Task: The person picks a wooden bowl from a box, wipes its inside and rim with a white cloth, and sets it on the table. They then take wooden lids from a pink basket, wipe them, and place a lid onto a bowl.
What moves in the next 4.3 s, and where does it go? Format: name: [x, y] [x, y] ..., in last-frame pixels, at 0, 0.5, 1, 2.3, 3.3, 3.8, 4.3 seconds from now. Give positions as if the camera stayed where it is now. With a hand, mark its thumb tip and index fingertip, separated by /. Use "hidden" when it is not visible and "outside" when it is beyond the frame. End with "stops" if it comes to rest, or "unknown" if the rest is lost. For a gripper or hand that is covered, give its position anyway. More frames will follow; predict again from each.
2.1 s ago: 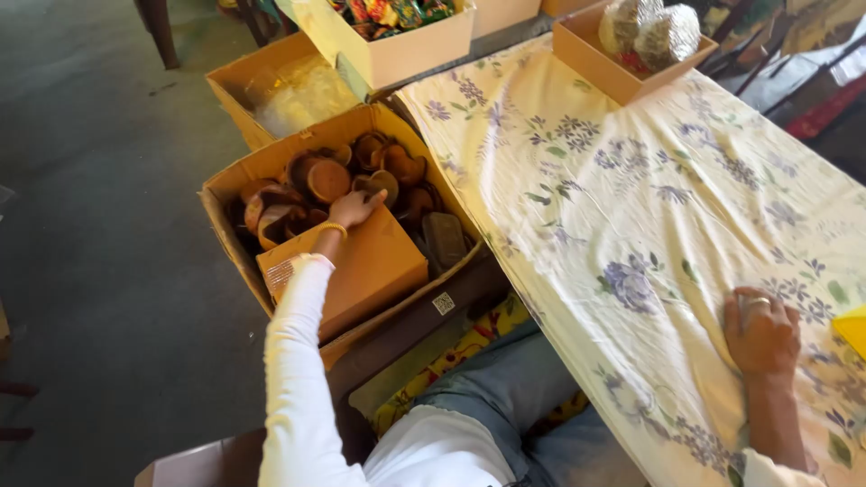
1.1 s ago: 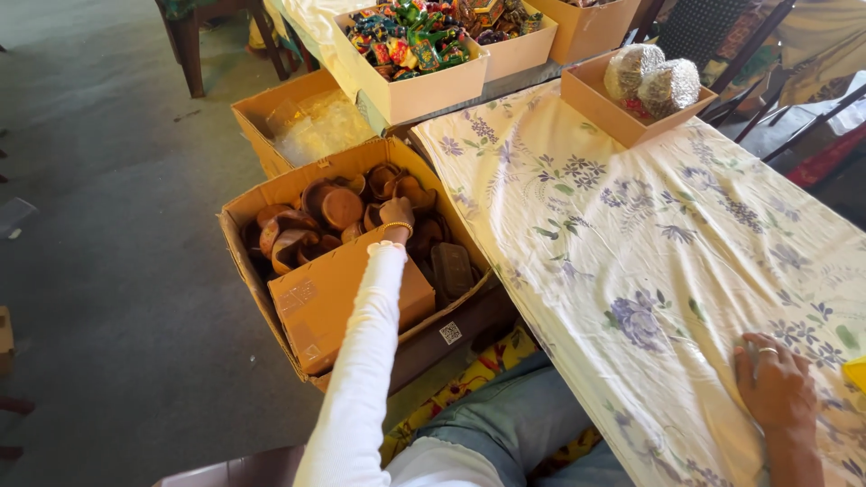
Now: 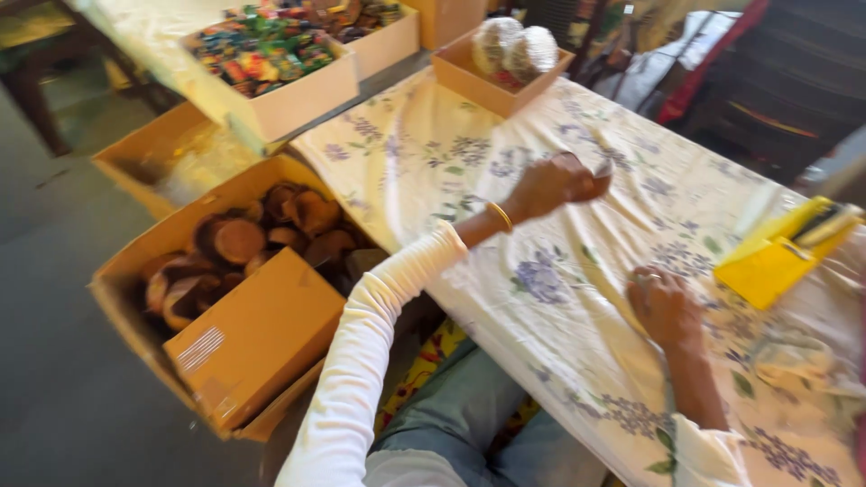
small dark wooden bowl: [582, 177] [664, 249] [645, 230] [646, 239] [618, 226] [620, 228] [613, 220]
white wiping cloth: [793, 361] [793, 361] [769, 335] [668, 219] [647, 211] [655, 214] [656, 211]
left hand: [587, 183]/[584, 179] [687, 252]/[662, 245] [638, 263]/[640, 212] [638, 262]/[640, 208] [611, 193]/[648, 223] [613, 198]/[648, 225] [601, 191]/[639, 214]
right hand: [632, 282]/[639, 273] [659, 285]/[671, 309] [747, 309]/[770, 312] [667, 242]/[662, 242] [609, 260]/[645, 236] [604, 262]/[647, 237] [661, 236]/[692, 214]

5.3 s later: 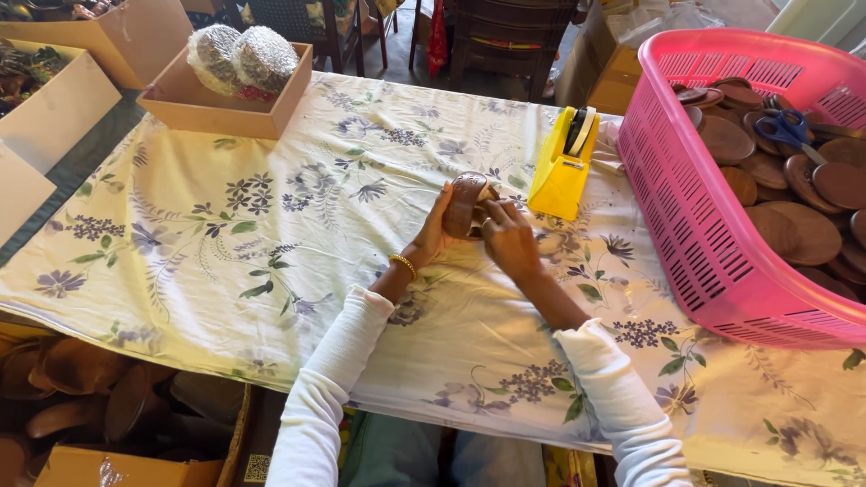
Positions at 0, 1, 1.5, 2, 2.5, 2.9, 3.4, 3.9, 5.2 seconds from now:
small dark wooden bowl: [467, 206] [457, 204] [452, 202] [453, 203] [446, 195] [463, 206] [481, 207] [476, 208] [474, 210]
white wiping cloth: [487, 206] [481, 204] [474, 202] [475, 200] [461, 211] [480, 203] [503, 203] [501, 200] [479, 230]
left hand: [443, 185]/[481, 191] [437, 182]/[473, 187] [424, 179]/[468, 181] [425, 180]/[470, 183] [414, 179]/[457, 177] [447, 190]/[468, 183] [474, 201]/[469, 178] [459, 192]/[476, 183] [451, 189]/[484, 194]
right hand: [483, 223]/[478, 215] [466, 236]/[467, 220] [494, 216]/[471, 206] [469, 221]/[472, 200] [473, 222]/[468, 204] [479, 209]/[470, 210] [512, 193]/[494, 194] [513, 193]/[507, 187] [475, 237]/[479, 221]

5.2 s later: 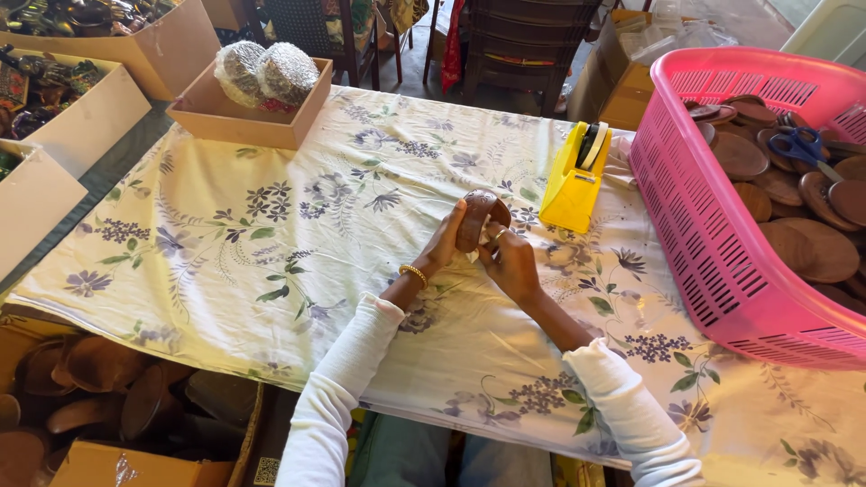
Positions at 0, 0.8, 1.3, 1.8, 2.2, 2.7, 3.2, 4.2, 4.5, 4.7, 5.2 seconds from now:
white wiping cloth: [484, 241] [492, 243] [506, 220] [490, 209] [486, 229] [480, 221] [492, 210] [496, 192] [483, 225] [495, 224] [494, 213]
right hand: [481, 247]/[485, 231] [496, 237]/[500, 228] [508, 237]/[488, 225] [472, 253]/[479, 228] [471, 252]/[469, 237] [456, 272]/[462, 232] [482, 246]/[484, 224] [496, 238]/[489, 222] [466, 252]/[470, 238] [487, 240]/[487, 234] [478, 242]/[483, 235]

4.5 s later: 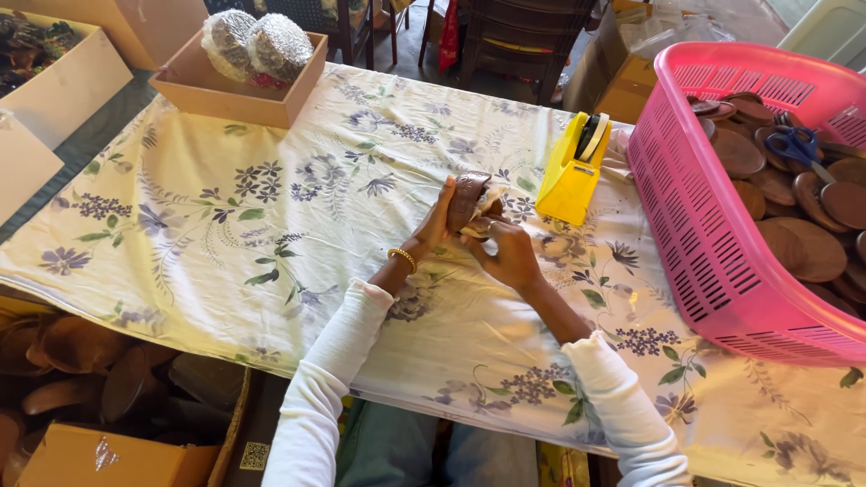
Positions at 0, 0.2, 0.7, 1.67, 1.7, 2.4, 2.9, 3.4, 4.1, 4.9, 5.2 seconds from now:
white wiping cloth: [482, 214] [493, 214] [492, 202] [484, 220] [484, 220] [491, 228] [479, 239] [482, 207] [482, 233] [493, 207] [497, 220]
left hand: [449, 178]/[485, 190] [455, 181]/[484, 193] [453, 179]/[483, 193] [456, 185]/[477, 187] [454, 184]/[478, 189] [464, 192]/[481, 185] [468, 193]/[484, 185] [446, 182]/[481, 187] [460, 189]/[492, 198] [456, 187]/[485, 195] [464, 194]/[490, 198]
right hand: [463, 240]/[467, 226] [484, 229]/[484, 223] [475, 231]/[480, 224] [468, 229]/[471, 209] [462, 233]/[469, 209] [472, 226]/[476, 211] [485, 222]/[483, 210] [458, 249]/[454, 239] [481, 231]/[490, 219] [491, 223]/[493, 205] [503, 211]/[501, 200]

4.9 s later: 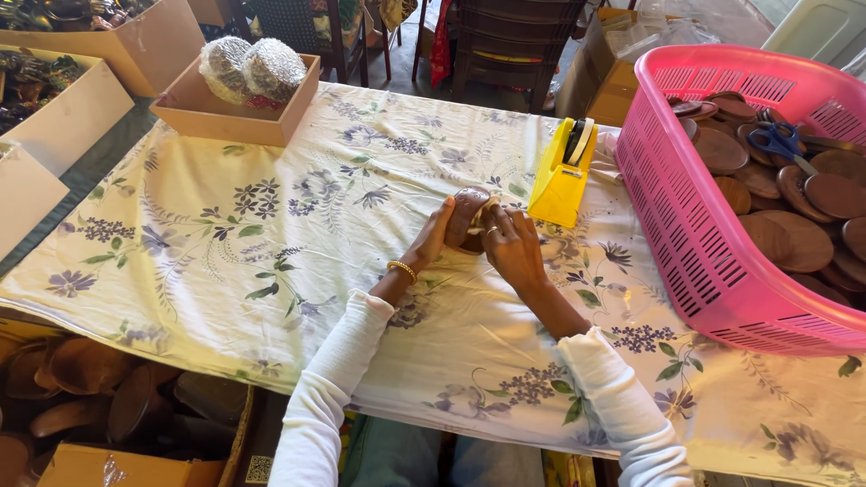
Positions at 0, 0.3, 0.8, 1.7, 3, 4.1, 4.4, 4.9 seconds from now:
white wiping cloth: [486, 214] [491, 226] [477, 222] [478, 223] [478, 242] [477, 239] [476, 218] [485, 219]
right hand: [485, 230]/[485, 212] [497, 217]/[494, 207] [475, 233]/[477, 211] [477, 238]/[479, 215] [476, 232]/[471, 230] [458, 259]/[467, 244] [471, 228]/[476, 214] [479, 243]/[466, 233]

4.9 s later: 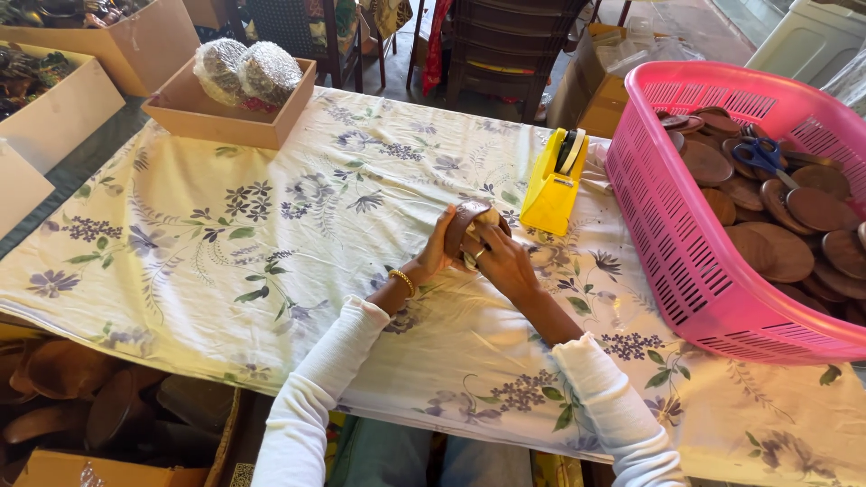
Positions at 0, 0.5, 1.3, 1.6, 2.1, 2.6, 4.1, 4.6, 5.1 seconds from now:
white wiping cloth: [482, 225] [487, 240] [488, 228] [473, 260] [486, 231] [489, 237] [479, 249] [483, 251] [472, 261]
right hand: [476, 248]/[464, 238] [485, 235]/[487, 215] [482, 243]/[485, 227] [472, 252]/[472, 232] [482, 247]/[483, 231] [498, 242]/[494, 229] [471, 252]/[472, 242] [490, 228]/[502, 217] [478, 253]/[472, 240]

